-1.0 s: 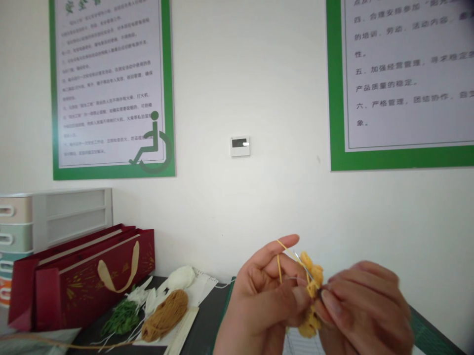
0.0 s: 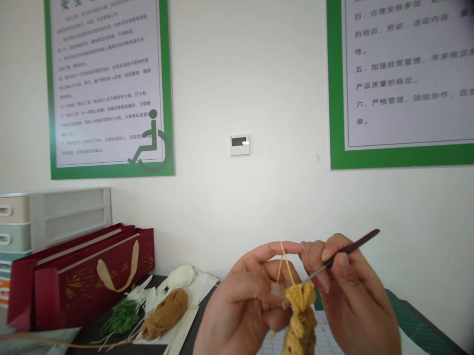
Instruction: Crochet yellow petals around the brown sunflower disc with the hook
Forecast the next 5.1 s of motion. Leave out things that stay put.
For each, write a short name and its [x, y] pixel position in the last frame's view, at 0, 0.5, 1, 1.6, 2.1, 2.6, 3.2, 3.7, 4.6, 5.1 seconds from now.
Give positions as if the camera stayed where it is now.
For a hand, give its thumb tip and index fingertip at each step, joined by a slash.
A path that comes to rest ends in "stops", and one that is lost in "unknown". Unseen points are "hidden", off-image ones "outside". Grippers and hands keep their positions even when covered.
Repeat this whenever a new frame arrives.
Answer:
dark-handled crochet hook: [341, 254] [321, 260] [316, 254] [323, 259] [323, 263] [321, 259] [319, 258] [321, 258] [372, 302] [353, 311]
yellow and brown crocheted sunflower: [301, 321] [299, 320] [302, 318] [299, 301] [301, 303] [297, 306] [299, 308] [299, 310] [299, 312] [301, 313]
left hand: [289, 305]/[304, 254] [295, 295]/[307, 268] [296, 270]/[270, 217] [303, 268]/[251, 211] [305, 269]/[253, 212] [285, 255]/[257, 219] [289, 258]/[256, 220] [294, 265]/[261, 223] [293, 265]/[273, 231] [304, 275]/[272, 230]
right hand: [340, 251]/[327, 267] [325, 246]/[321, 275] [311, 242]/[315, 276] [307, 249]/[312, 275] [302, 262]/[300, 265] [303, 255]/[298, 258] [306, 257]/[302, 260] [311, 256]/[305, 260] [344, 292]/[328, 284] unknown

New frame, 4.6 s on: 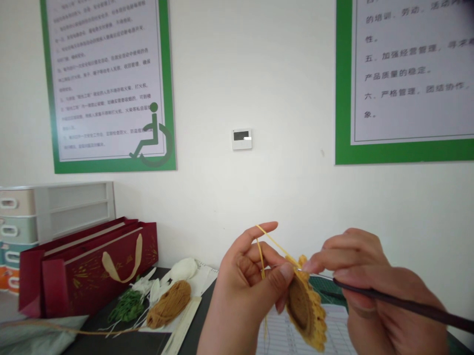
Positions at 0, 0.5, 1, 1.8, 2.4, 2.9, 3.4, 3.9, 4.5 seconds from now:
dark-handled crochet hook: [385, 298] [363, 307] [345, 314] [388, 292] [326, 251] [346, 273] [369, 286] [356, 260] [333, 257]
yellow and brown crocheted sunflower: [304, 306] [307, 308] [314, 309] [297, 288] [301, 291] [301, 301] [319, 312] [316, 322] [309, 316]
left hand: [299, 259]/[277, 225] [310, 269]/[276, 224] [334, 285]/[289, 230] [302, 262]/[265, 215] [301, 255]/[275, 219] [302, 258]/[254, 208] [324, 294]/[279, 215] [326, 309]/[264, 206] [310, 276]/[271, 216]

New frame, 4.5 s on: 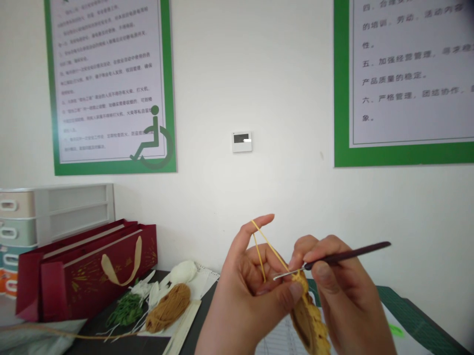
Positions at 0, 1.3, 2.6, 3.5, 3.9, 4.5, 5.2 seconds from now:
dark-handled crochet hook: [332, 259] [377, 328] [372, 323] [355, 326] [331, 318] [350, 293] [349, 300]
yellow and brown crocheted sunflower: [308, 318] [305, 325] [303, 322] [309, 324] [299, 302] [301, 298] [307, 304]
left hand: [310, 278]/[271, 218] [307, 281]/[286, 234] [311, 277]/[281, 230] [315, 277]/[280, 228] [307, 269]/[271, 224] [272, 240]/[252, 212] [300, 270]/[281, 225]
right hand: [316, 263]/[310, 267] [340, 307]/[333, 304] [342, 301]/[335, 304] [337, 310]/[326, 307] [317, 294]/[311, 299] [309, 276]/[312, 268] [307, 280]/[310, 270]

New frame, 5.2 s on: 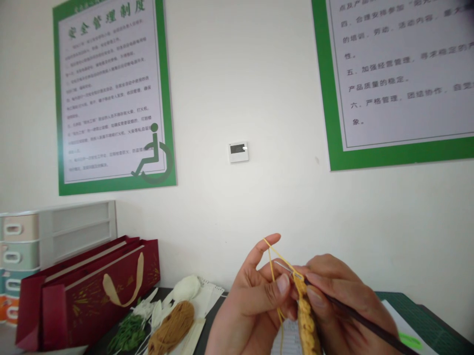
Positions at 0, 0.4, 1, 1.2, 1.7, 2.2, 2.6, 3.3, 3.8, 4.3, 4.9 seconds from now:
dark-handled crochet hook: [347, 311] [337, 314] [347, 296] [343, 288] [339, 292] [349, 318] [363, 266] [342, 261] [315, 261] [331, 304] [337, 268]
yellow and brown crocheted sunflower: [307, 318] [302, 320] [300, 313] [304, 313] [306, 315] [297, 309] [304, 325] [289, 329] [298, 323] [314, 330] [296, 332]
left hand: [297, 282]/[279, 236] [308, 282]/[270, 235] [301, 267]/[252, 228] [299, 267]/[251, 228] [302, 268]/[255, 228] [292, 263]/[247, 224] [297, 269]/[258, 227] [306, 292]/[274, 234] [297, 267]/[254, 222] [317, 285]/[271, 235] [314, 291]/[279, 236]
right hand: [306, 291]/[306, 281] [305, 293]/[312, 286] [306, 275]/[308, 280] [308, 271]/[310, 276] [307, 283]/[311, 282] [323, 298]/[316, 289] [334, 259]/[325, 273] [329, 254]/[324, 278] [304, 251]/[308, 283] [318, 297]/[319, 316] [343, 254]/[334, 283]

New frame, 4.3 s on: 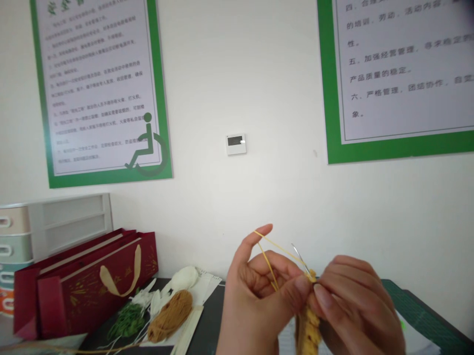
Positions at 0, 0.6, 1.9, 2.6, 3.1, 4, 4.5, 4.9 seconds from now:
dark-handled crochet hook: [326, 293] [333, 258] [380, 279] [360, 266] [334, 266] [328, 252] [335, 256] [330, 258]
yellow and brown crocheted sunflower: [309, 318] [291, 319] [291, 314] [291, 313] [296, 312] [296, 303] [303, 297] [304, 309]
left hand: [313, 275]/[268, 227] [310, 281]/[276, 228] [293, 258]/[250, 218] [295, 263]/[237, 216] [294, 270]/[224, 209] [274, 247]/[256, 205] [294, 255]/[239, 204] [298, 264]/[231, 202]
right hand: [313, 286]/[314, 304] [339, 245]/[329, 273] [342, 261]/[337, 272] [331, 255]/[323, 272] [310, 262]/[309, 264] [312, 249]/[306, 256] [313, 250]/[309, 255] [314, 255]/[309, 259]

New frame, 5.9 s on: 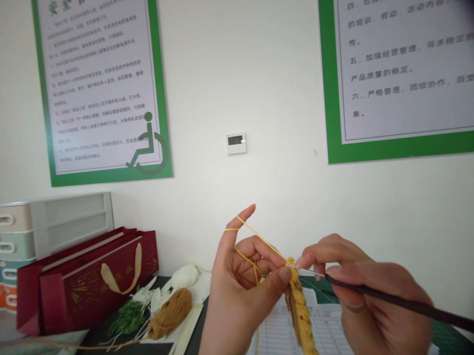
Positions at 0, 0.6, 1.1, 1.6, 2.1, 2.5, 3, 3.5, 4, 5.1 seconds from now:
dark-handled crochet hook: [385, 297] [335, 313] [361, 306] [347, 310] [319, 305] [334, 302] [337, 299] [366, 253] [324, 252] [325, 252]
yellow and brown crocheted sunflower: [298, 310] [301, 304] [299, 303] [298, 300] [307, 305] [299, 303] [293, 292] [286, 301] [293, 302] [295, 311]
left hand: [299, 264]/[251, 208] [297, 258]/[249, 210] [297, 259]/[251, 210] [294, 260]/[250, 213] [303, 264]/[252, 213] [302, 265]/[255, 217] [288, 250]/[243, 215] [297, 257]/[259, 215] [293, 257]/[252, 208] [305, 271]/[275, 225]
right hand: [341, 286]/[336, 277] [318, 301]/[315, 289] [336, 298]/[329, 283] [328, 287]/[317, 289] [317, 292]/[308, 294] [310, 281]/[318, 291] [314, 278]/[311, 280] [330, 252]/[319, 256] [309, 246]/[310, 270] [310, 254]/[303, 257]

